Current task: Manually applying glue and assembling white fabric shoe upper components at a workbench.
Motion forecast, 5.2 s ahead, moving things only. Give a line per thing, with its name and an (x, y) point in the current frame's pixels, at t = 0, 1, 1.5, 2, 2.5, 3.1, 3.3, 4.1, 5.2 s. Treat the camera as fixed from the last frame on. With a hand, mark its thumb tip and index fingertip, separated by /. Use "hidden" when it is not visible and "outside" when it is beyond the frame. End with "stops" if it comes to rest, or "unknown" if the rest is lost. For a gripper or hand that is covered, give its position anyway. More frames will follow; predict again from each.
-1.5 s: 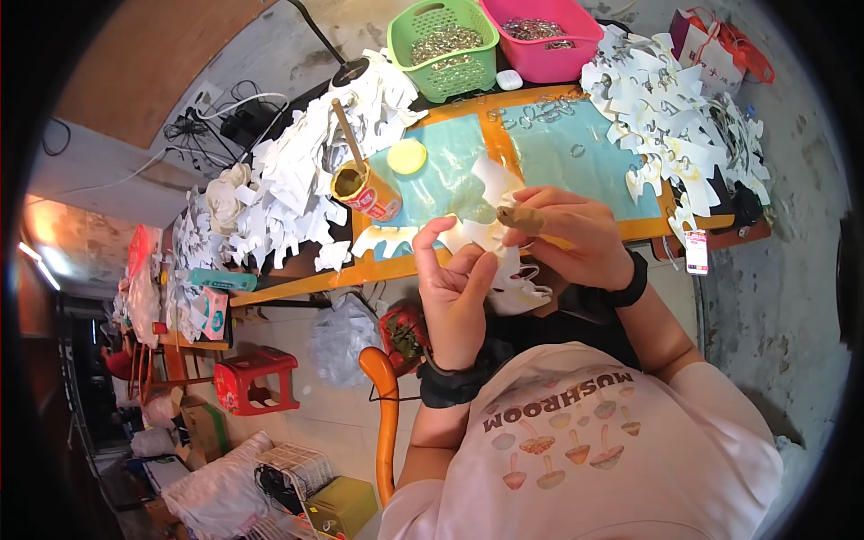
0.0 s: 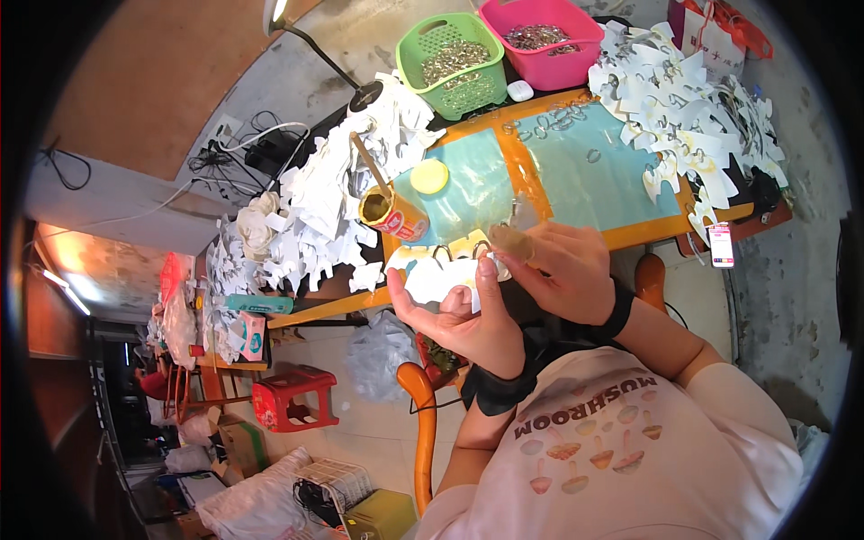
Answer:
white notched shoe upper piece with metal rings: (452, 274) (446, 251) (444, 248) (448, 250) (446, 254) (442, 256) (443, 254) (446, 255) (455, 236)
left hand: (481, 263)/(396, 270) (461, 235)/(407, 241) (464, 243)/(407, 233) (467, 248)/(405, 236) (464, 247)/(399, 245) (473, 255)/(400, 247) (471, 254)/(399, 243) (473, 257)/(403, 242) (474, 245)/(404, 224)
right hand: (508, 259)/(492, 235) (487, 229)/(495, 161) (488, 238)/(481, 175) (501, 228)/(497, 197) (490, 247)/(492, 229) (491, 253)/(495, 241) (482, 249)/(489, 240) (489, 244)/(492, 237) (490, 244)/(506, 241)

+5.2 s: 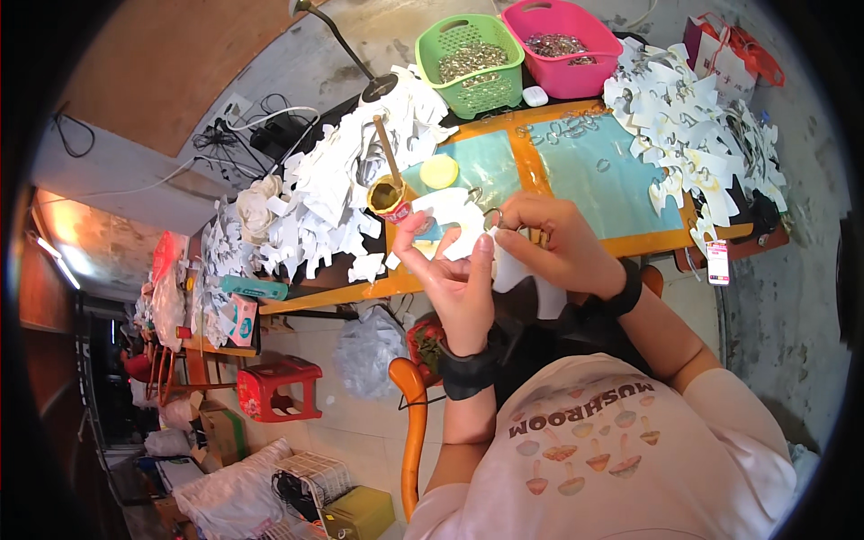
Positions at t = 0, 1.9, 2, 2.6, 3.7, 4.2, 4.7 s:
white notched shoe upper piece with metal rings: (470, 229) (524, 235) (523, 235) (494, 252) (520, 259) (532, 267) (528, 249)
left hand: (488, 240)/(419, 214) (458, 241)/(445, 229) (456, 241)/(445, 230) (502, 253)/(504, 247) (505, 258)/(508, 238) (504, 258)/(536, 278) (452, 260)/(504, 223)
right hand: (505, 240)/(520, 239) (529, 215)/(502, 217) (530, 212)/(502, 211) (537, 225)/(508, 229) (566, 236)/(545, 225) (545, 248)/(535, 243) (545, 221)/(547, 233)

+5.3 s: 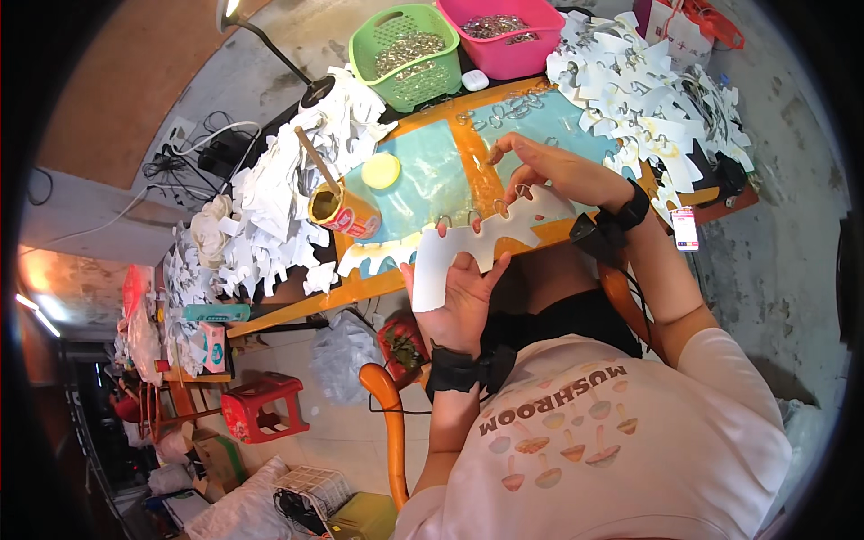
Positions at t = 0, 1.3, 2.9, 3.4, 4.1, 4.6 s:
white notched shoe upper piece with metal rings: (483, 235) (576, 103) stops
white notched shoe upper piece with yellow glue: (386, 251) (386, 251) (488, 216) (441, 242) (431, 260) (427, 268)
small metal D-ring: hidden hidden (529, 172) (445, 223) (436, 239) (432, 237)
left hand: (398, 265)/(434, 222) (417, 267)/(412, 251) (441, 239)/(425, 235) (437, 244)/(439, 247) (437, 251)/(434, 247) (436, 254)/(432, 249)
right hand: (514, 142)/(491, 159) (637, 71)/(632, 38) (535, 169)/(526, 162) (451, 223)/(446, 213) (446, 234)/(439, 228) (441, 237)/(437, 230)

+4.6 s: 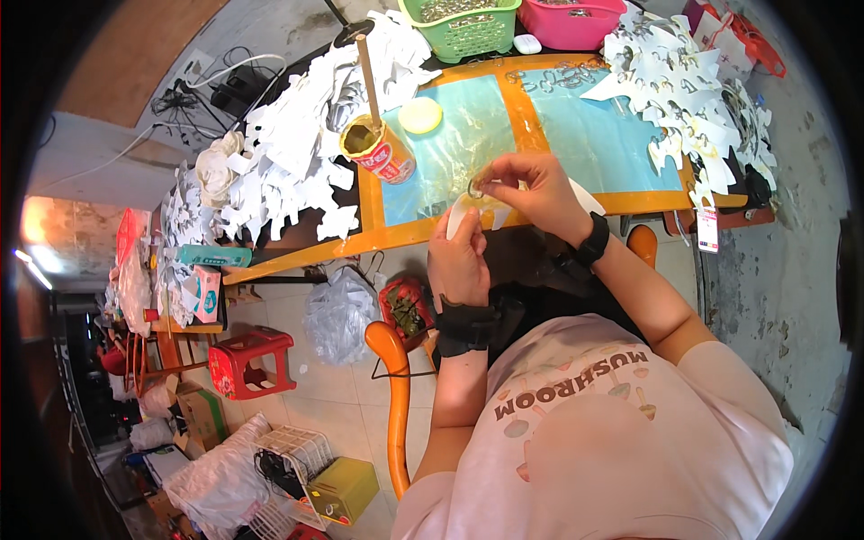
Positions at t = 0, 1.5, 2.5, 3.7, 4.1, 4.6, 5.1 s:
white notched shoe upper piece with yellow glue: (502, 208) (502, 210) (520, 199) stops
left hand: (474, 208)/(468, 203) (478, 212)/(452, 195) (471, 212)/(444, 182) (469, 209)/(464, 183) (469, 215)/(470, 210) stops
right hand: (485, 189)/(482, 181) (483, 199)/(483, 192) (476, 201)/(480, 196) (477, 205)/(477, 195) (493, 215)/(486, 200) (488, 213)/(480, 205) (500, 220)/(489, 205)

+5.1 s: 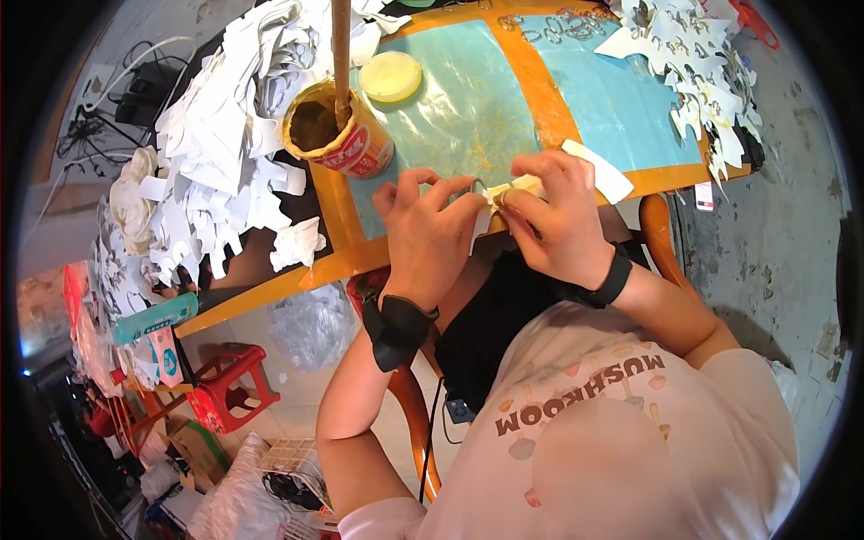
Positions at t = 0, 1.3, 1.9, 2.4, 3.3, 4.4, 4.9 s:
right hand: (519, 211)/(506, 194) (505, 202)/(487, 191) (508, 205)/(503, 197) (511, 200)/(503, 184) (493, 188)/(507, 184) (489, 186)/(495, 180) (498, 195)/(508, 190)

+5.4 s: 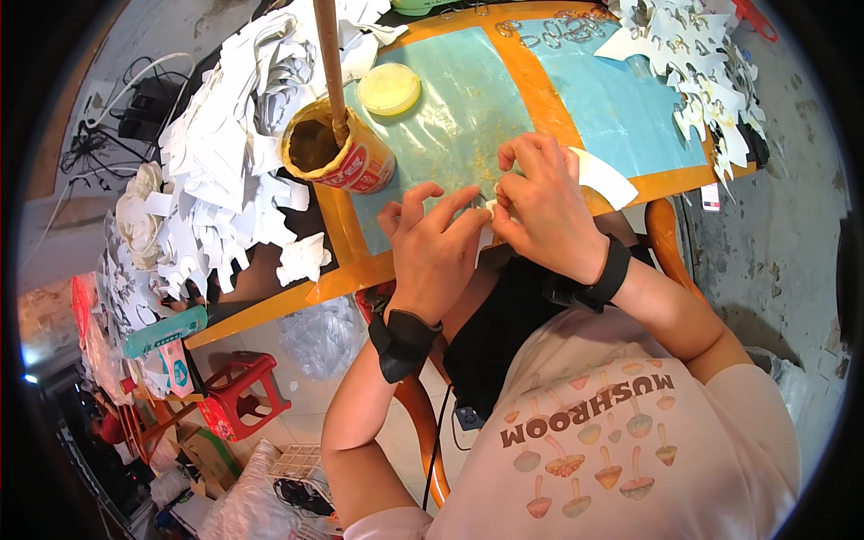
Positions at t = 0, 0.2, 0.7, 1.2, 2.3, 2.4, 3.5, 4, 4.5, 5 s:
left hand: (473, 223)/(483, 217) (473, 223)/(484, 215) (472, 223)/(484, 212) (474, 224)/(481, 212) (485, 206)/(483, 196) (486, 207)/(483, 198) (461, 232)/(470, 221) (462, 246)/(472, 234) (460, 248)/(467, 236) (460, 272)/(474, 238)
right hand: (505, 206)/(513, 202) (506, 208)/(511, 199) (501, 217)/(472, 182) (514, 223)/(491, 180) (522, 226)/(497, 180) (523, 226)/(499, 179) (525, 249)/(496, 222) (530, 246)/(489, 221) (537, 246)/(500, 223) (533, 253)/(496, 230)

